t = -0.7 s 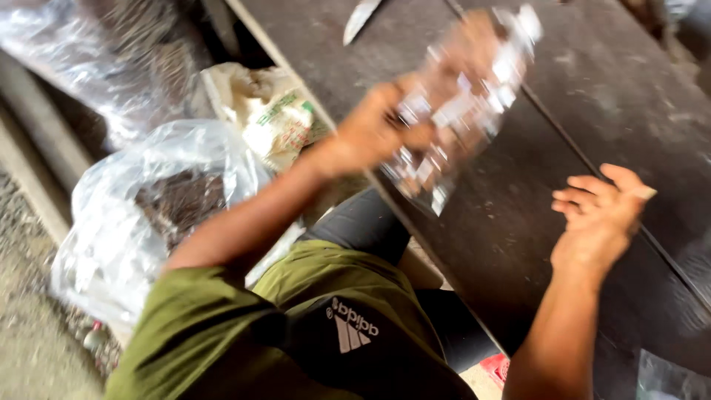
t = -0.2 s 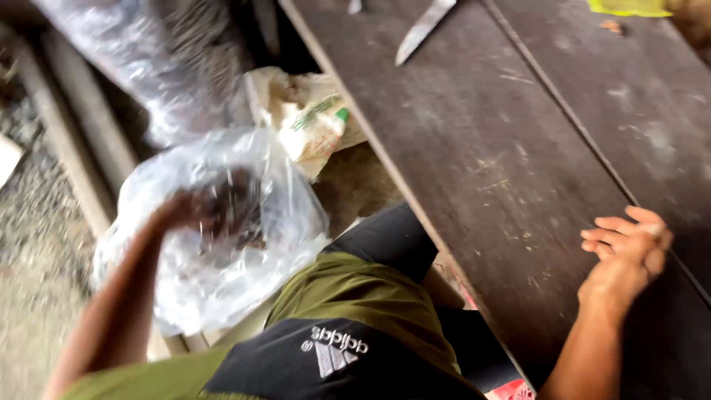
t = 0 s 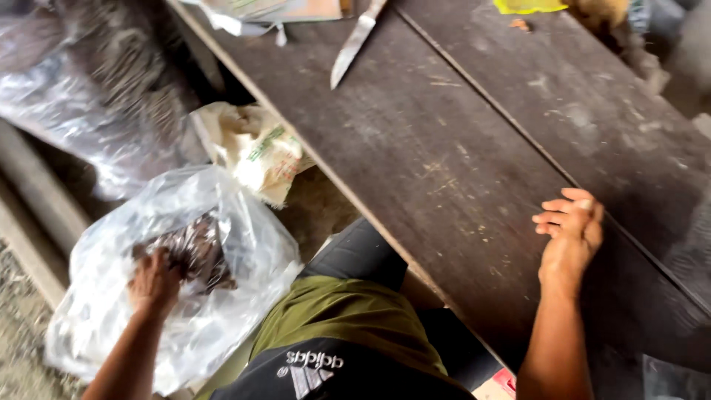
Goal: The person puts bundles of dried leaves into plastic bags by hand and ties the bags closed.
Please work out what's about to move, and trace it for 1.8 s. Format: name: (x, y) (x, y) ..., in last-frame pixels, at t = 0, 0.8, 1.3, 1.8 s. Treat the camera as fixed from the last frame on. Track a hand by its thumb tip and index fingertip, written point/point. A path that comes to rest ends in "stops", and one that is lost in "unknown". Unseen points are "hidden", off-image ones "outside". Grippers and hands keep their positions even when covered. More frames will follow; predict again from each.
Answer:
small clear packet of dried leaves: (189, 256) (222, 237) hidden hidden
knife with wooden handle: (361, 32) (361, 32) (369, 25) (389, 14)
left hand: (180, 268)/(167, 251) (504, 209)/(503, 201) (385, 49)/(393, 33) outside
right hand: (587, 202)/(566, 195) (536, 210)/(535, 204) stops

